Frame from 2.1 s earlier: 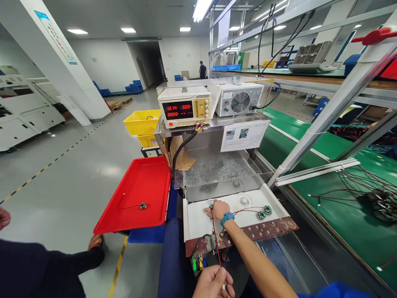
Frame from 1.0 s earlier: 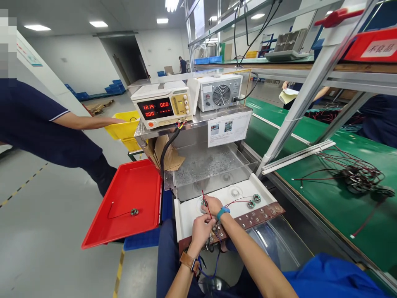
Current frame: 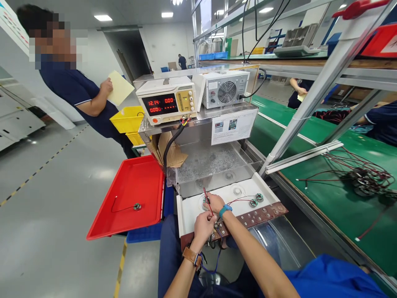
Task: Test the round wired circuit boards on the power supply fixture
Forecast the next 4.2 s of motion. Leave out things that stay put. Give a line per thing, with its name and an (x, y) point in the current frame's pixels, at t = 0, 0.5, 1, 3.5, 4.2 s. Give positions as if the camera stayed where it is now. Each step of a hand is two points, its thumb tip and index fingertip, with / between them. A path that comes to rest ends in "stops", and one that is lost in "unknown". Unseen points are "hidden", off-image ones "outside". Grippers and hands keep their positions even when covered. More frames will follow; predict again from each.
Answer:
round green circuit board with wires: hidden hidden hidden (362, 227) (205, 200)
left hand: (215, 216)/(215, 220) (214, 217)/(216, 220) (214, 218)/(215, 220) (245, 222)/(236, 199) (219, 255)/(226, 265)
right hand: (205, 204)/(206, 199) (205, 204)/(206, 199) (205, 204)/(206, 199) (346, 228)/(340, 213) (204, 203)/(206, 199)

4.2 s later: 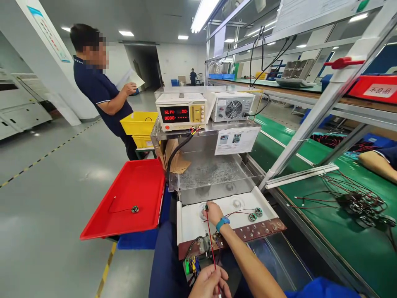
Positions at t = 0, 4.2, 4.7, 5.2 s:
left hand: (219, 264)/(224, 276) (299, 202)/(288, 172) outside unknown
right hand: (204, 211)/(206, 207) outside unknown

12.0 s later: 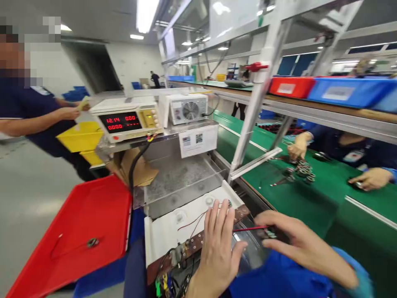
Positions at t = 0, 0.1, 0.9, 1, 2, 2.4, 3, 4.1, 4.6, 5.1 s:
round green circuit board with wires: (269, 234) (251, 231) (175, 218) (176, 218) (179, 216) (179, 216) (177, 217) (305, 193) (294, 169) hidden
round green circuit board with wires: hidden hidden hidden hidden hidden hidden hidden outside outside (360, 236)
left hand: (235, 235)/(231, 210) (206, 234)/(208, 223) (171, 261)/(179, 269) (178, 254)/(184, 255) (187, 231)/(185, 232) (188, 231)/(185, 235) (189, 233)/(184, 237) unknown

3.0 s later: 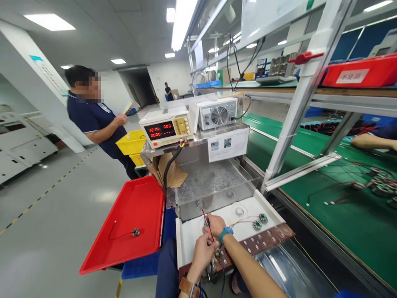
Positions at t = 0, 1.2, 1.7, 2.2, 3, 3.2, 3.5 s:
round green circuit board with wires: (207, 223) (393, 220) (367, 183) hidden hidden hidden hidden
round green circuit board with wires: hidden hidden hidden outside (205, 225) stops
right hand: (206, 229)/(207, 222) (379, 214)/(395, 217) outside outside (203, 226)/(207, 221) (204, 228)/(208, 221) (206, 227)/(208, 221)

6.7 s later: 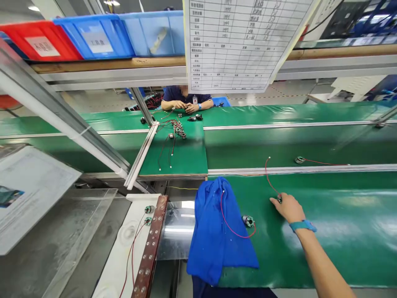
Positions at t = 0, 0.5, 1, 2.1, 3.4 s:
round green circuit board with wires: (279, 199) outside outside outside outside
right hand: (272, 198)/(278, 200) outside outside outside outside

